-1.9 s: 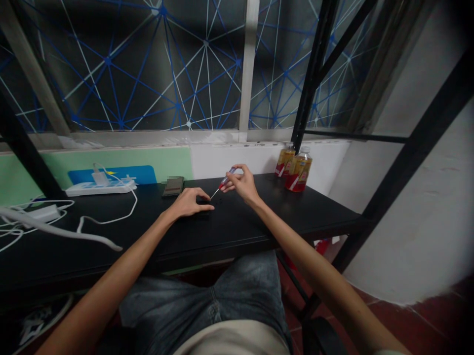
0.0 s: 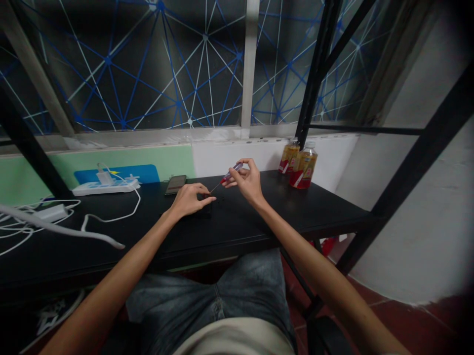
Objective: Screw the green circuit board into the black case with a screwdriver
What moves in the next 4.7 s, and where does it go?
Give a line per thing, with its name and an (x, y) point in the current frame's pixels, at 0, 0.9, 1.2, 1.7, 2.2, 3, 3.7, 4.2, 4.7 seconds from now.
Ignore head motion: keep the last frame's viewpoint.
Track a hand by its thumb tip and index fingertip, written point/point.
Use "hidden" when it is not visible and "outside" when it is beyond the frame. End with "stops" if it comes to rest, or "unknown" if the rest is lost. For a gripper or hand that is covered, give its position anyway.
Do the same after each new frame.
screwdriver with red and purple handle: (226, 178) (233, 173) (232, 173) (231, 179) (233, 200) stops
black case with yellow markings: (197, 212) (197, 197) (197, 197) (197, 199) (201, 207) stops
left hand: (215, 198)/(212, 196) (208, 202)/(210, 179) (208, 203)/(211, 180) (210, 207)/(212, 183) (211, 220)/(215, 194) (211, 220)/(215, 197) (211, 220)/(215, 201) stops
right hand: (230, 168)/(238, 165) (237, 164)/(246, 162) (236, 165)/(245, 162) (231, 169)/(238, 172) (234, 195)/(242, 204) (233, 205)/(236, 202) (233, 200)/(238, 204) stops

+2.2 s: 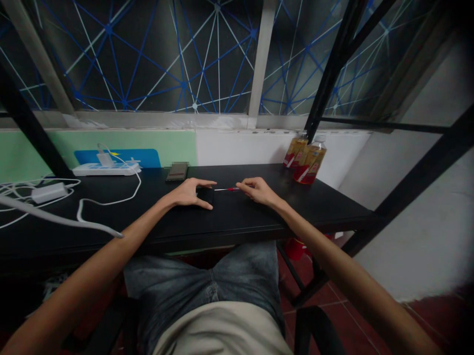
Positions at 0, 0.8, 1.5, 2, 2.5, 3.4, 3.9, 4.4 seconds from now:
right hand: (236, 184)/(243, 195) (234, 195)/(238, 192) (235, 190)/(239, 194) (234, 191)/(238, 195) stops

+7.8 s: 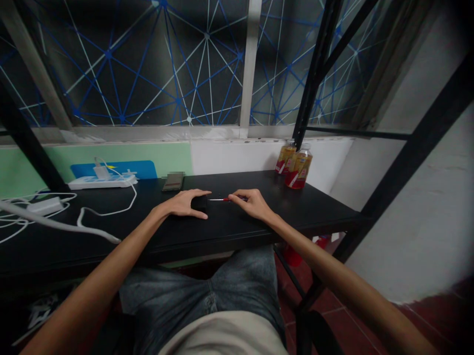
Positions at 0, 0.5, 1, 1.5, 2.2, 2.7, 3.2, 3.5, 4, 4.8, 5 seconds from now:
screwdriver with red and purple handle: (229, 199) (226, 208) (225, 208) (225, 210) (226, 209) (227, 209) (228, 209) stops
left hand: (207, 215)/(213, 191) (203, 217)/(213, 195) (203, 217)/(214, 194) (203, 217)/(213, 195) (204, 217)/(214, 196) (206, 217)/(215, 197) (208, 218)/(216, 199) stops
right hand: (230, 197)/(229, 201) (229, 204)/(227, 210) (227, 205)/(225, 210) (227, 213)/(228, 210) (228, 210)/(229, 211) (229, 208)/(234, 213) (230, 207)/(238, 216) (230, 215)/(234, 210) (231, 212)/(235, 211) (232, 207)/(242, 218) (232, 214)/(235, 210)

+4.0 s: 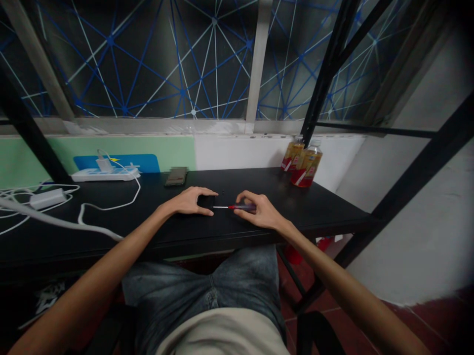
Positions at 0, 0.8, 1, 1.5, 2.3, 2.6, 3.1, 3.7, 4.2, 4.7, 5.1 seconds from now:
screwdriver with red and purple handle: (234, 207) (235, 208) (235, 207) (234, 207) (234, 207) (234, 208) (234, 208) (234, 207) (233, 208) (237, 204) (240, 190)
black case with yellow markings: (201, 202) (202, 202) (202, 202) (202, 202) (202, 202) (202, 201) (201, 201) (202, 202) (202, 202) (199, 200) (179, 200)
right hand: (235, 209)/(238, 208) (236, 204)/(245, 215) (235, 211)/(239, 207) (236, 210)/(238, 207) (237, 207)/(239, 209) (236, 212)/(237, 208) (235, 213)/(237, 208) (236, 212)/(238, 209) (233, 213)/(235, 207) (238, 203)/(237, 207) (238, 190)/(239, 190)

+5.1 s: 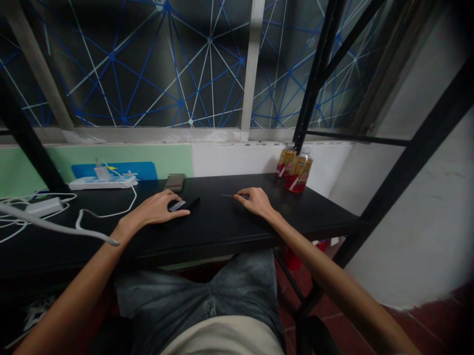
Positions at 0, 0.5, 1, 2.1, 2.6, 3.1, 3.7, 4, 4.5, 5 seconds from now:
screwdriver with red and purple handle: (237, 196) (235, 199) (226, 199) (222, 207) (222, 207) (230, 211) stops
black case with yellow markings: (178, 207) (169, 212) (186, 208) (192, 213) stops
left hand: (187, 213)/(184, 202) (172, 227)/(178, 211) (208, 207)/(201, 200) (202, 206)/(204, 206) (204, 209)/(205, 204) (200, 220)/(197, 203) (200, 218)/(198, 203) (201, 218)/(199, 203) (205, 220)/(201, 205) (208, 224)/(200, 208)
right hand: (235, 197)/(236, 197) (233, 198)/(234, 199) (227, 198)/(225, 200) (222, 207)/(219, 208) (224, 209)/(221, 209) (229, 211)/(227, 212) (228, 211)/(227, 213) (228, 211)/(227, 212) (230, 211)/(229, 211) (229, 211)/(232, 214)

